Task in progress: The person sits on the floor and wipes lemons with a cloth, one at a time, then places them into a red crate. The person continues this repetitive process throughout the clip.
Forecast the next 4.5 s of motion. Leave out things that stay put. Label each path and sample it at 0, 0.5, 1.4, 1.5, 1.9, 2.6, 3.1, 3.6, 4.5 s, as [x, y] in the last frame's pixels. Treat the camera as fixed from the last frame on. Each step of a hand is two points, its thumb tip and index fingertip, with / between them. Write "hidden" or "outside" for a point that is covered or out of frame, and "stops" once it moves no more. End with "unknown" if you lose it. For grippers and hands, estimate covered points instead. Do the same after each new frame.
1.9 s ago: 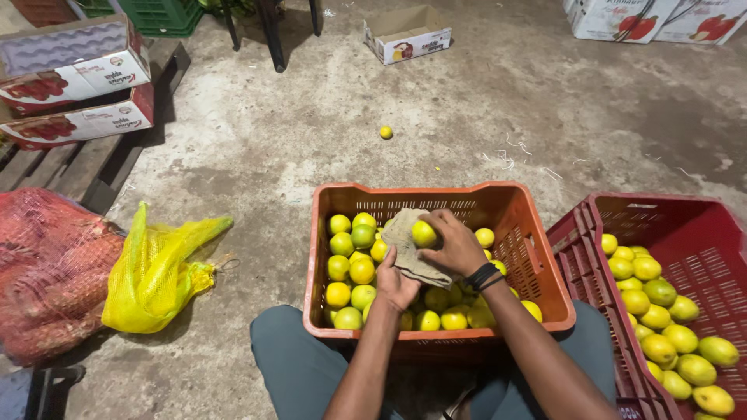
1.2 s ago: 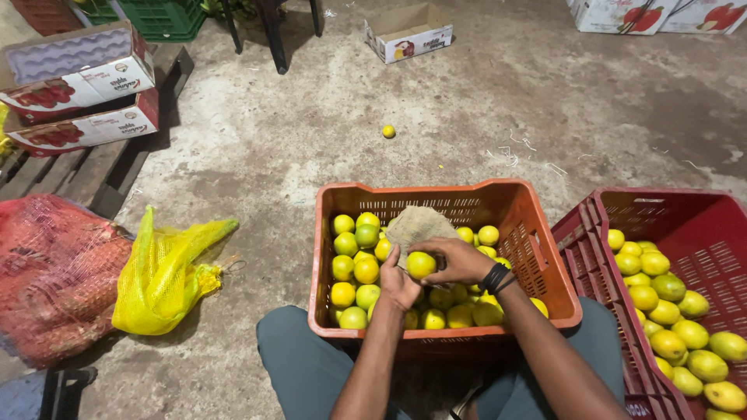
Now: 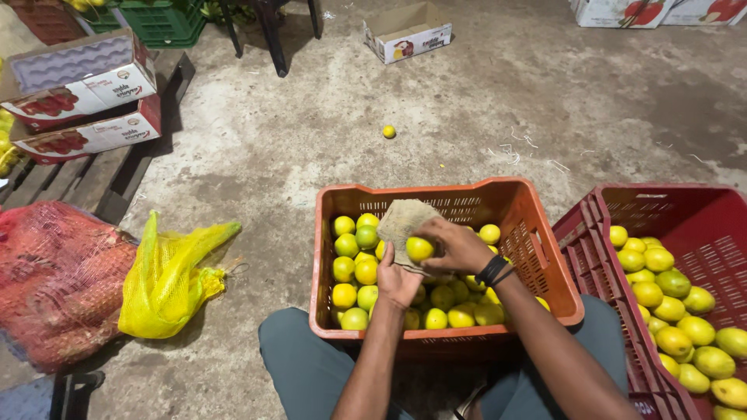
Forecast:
beige cloth: [406, 224] [405, 227] [411, 223] [409, 222] [409, 224] [414, 237] [417, 239] [421, 228] [410, 230]
yellow lemon: [420, 247] [422, 239] [421, 254] [422, 247] [426, 246] [436, 229] [433, 234] [425, 259] [420, 244]
left hand: [388, 241]/[410, 228] [389, 241]/[410, 228] [387, 239]/[408, 226] [389, 240]/[411, 227] [393, 240]/[412, 228] [400, 242]/[424, 233] [402, 241]/[426, 233] [398, 241]/[420, 233] [395, 244]/[416, 233]
right hand: [426, 265]/[414, 235] [422, 255]/[415, 220] [420, 272]/[414, 240] [427, 265]/[416, 234] [419, 261]/[417, 231] [429, 245]/[435, 213] [426, 251]/[432, 220] [425, 279]/[417, 243] [417, 262]/[411, 229]

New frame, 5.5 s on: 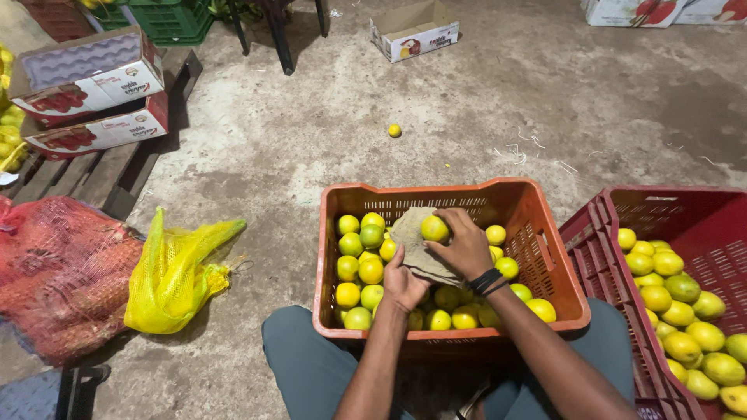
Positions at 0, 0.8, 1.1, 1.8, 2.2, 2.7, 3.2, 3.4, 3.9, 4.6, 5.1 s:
yellow lemon: [435, 229] [455, 233] [578, 226] hidden hidden hidden hidden hidden hidden hidden hidden
yellow lemon: hidden hidden hidden hidden [479, 273] [424, 249] [418, 256] [418, 251] [434, 244] [426, 255] [419, 257]
left hand: [401, 245]/[424, 236] [393, 244]/[420, 235] [382, 245]/[401, 230] [373, 248]/[392, 231] [380, 247]/[398, 232] [391, 246]/[415, 234] [388, 246]/[409, 233] [393, 242]/[417, 232] [396, 246]/[418, 233] [392, 245]/[419, 236] [389, 247]/[412, 236]
right hand: [426, 244]/[437, 213] [446, 250]/[451, 219] [559, 236]/[581, 215] [474, 298]/[467, 281] [475, 285]/[465, 258] [430, 257]/[427, 231] [423, 271]/[419, 244] [418, 272]/[418, 237] [424, 250]/[434, 232] [417, 263]/[423, 245] [419, 270]/[421, 243]

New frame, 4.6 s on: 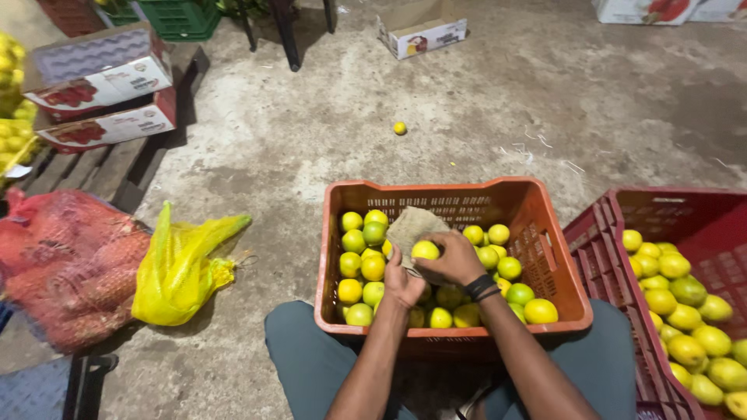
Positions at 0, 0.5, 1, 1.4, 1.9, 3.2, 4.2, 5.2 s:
left hand: [393, 241]/[420, 233] [390, 243]/[413, 233] [391, 241]/[417, 230] [391, 241]/[414, 227] [391, 243]/[412, 229] [395, 242]/[420, 232] [398, 245]/[422, 232] [406, 243]/[435, 236]
right hand: [416, 260]/[423, 241] [418, 267]/[421, 240] [419, 262]/[420, 236] [417, 262]/[418, 232] [419, 266]/[421, 232] [422, 267]/[432, 234] [431, 262]/[440, 228] [425, 264]/[432, 238]

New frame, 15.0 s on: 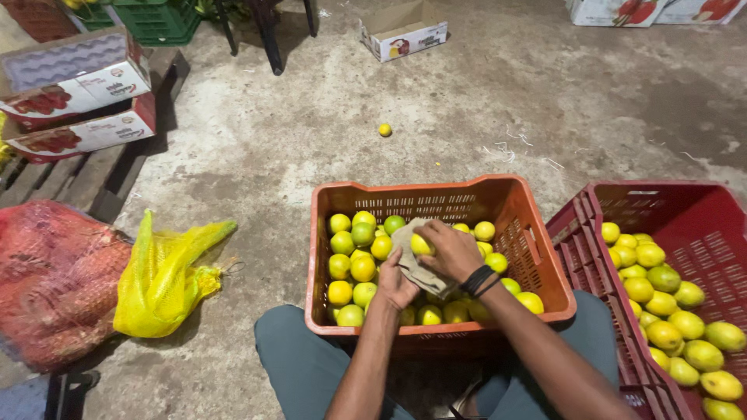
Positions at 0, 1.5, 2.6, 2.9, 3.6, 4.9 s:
beige cloth: [416, 259] [419, 240] [403, 243] [406, 245] [415, 246] [408, 225]
yellow-green lemon: hidden hidden hidden hidden [474, 217] [417, 248]
left hand: [399, 248]/[420, 242] [398, 247]/[419, 243] [376, 244]/[390, 233] [379, 244]/[393, 233] [385, 243]/[409, 234] [388, 240]/[410, 229]
right hand: [418, 264]/[415, 235] [418, 274]/[412, 240] [482, 241]/[488, 215] [472, 262]/[465, 247] [473, 228]/[473, 205] [420, 250]/[428, 234]

